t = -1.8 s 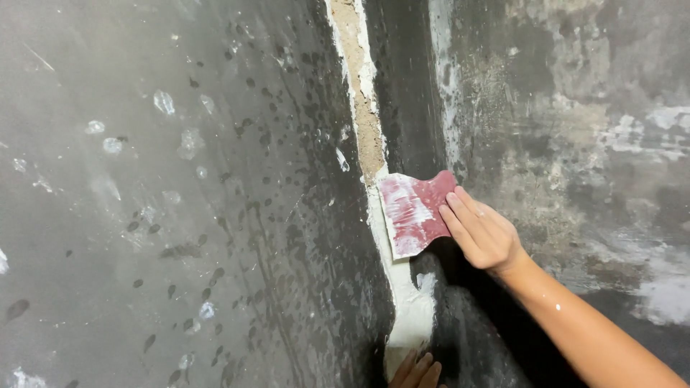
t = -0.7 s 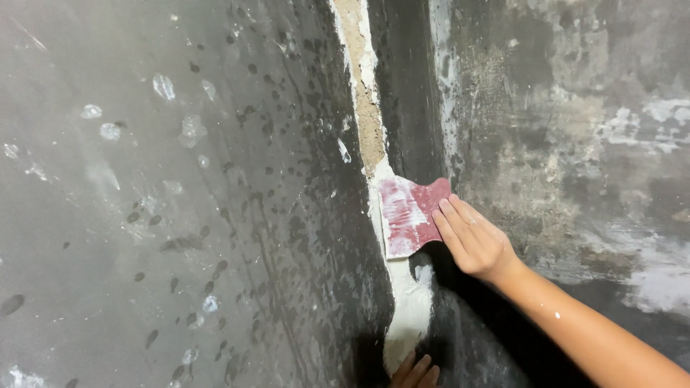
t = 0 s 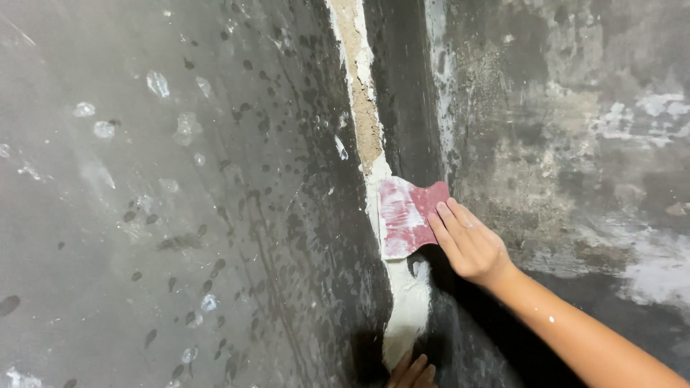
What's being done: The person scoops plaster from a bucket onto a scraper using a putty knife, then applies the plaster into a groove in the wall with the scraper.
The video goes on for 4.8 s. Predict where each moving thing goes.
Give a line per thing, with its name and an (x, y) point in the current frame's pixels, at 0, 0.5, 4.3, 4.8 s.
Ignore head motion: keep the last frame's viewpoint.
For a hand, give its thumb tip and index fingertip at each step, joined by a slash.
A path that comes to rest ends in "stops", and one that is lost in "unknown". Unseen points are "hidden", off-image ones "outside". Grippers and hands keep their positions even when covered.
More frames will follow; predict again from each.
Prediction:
red plastic scraper: (411, 216) (401, 201) (427, 191) (422, 216)
right hand: (445, 227)/(436, 211) (440, 208)/(432, 195) (460, 186)/(458, 167) (454, 210)/(462, 194)

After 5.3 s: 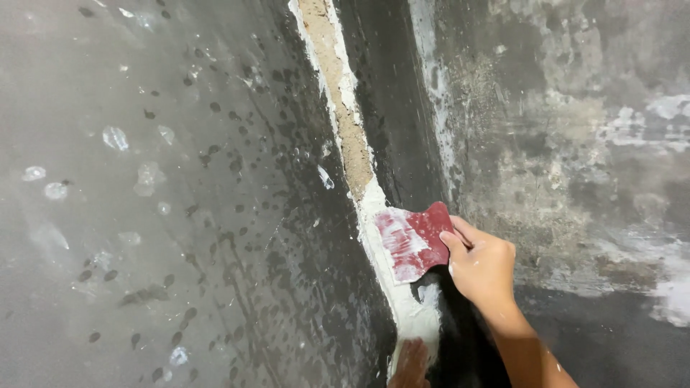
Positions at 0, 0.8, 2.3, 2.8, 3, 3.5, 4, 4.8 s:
red plastic scraper: (414, 240) (419, 241) (410, 236) (430, 251) (417, 245) (419, 250) (426, 268) (481, 325)
right hand: (445, 233)/(452, 215) (452, 236)/(456, 217) (444, 224)/(445, 207) (465, 240)/(473, 222) (452, 237)/(456, 221) (450, 243)/(457, 229) (457, 259)/(463, 246) (514, 315)/(512, 303)

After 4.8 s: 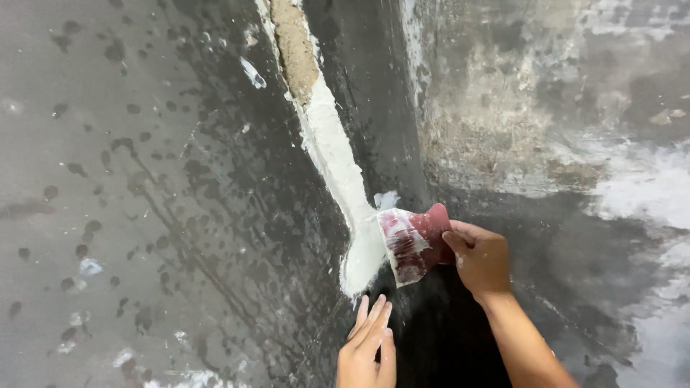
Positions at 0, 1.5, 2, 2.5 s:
red plastic scraper: (415, 242) (457, 338) (471, 381) outside
left hand: (386, 333)/(388, 307) (427, 379)/(429, 352) outside/(436, 385) outside
right hand: (446, 233)/(447, 222) (487, 330)/(482, 325) (503, 377)/(501, 374) outside

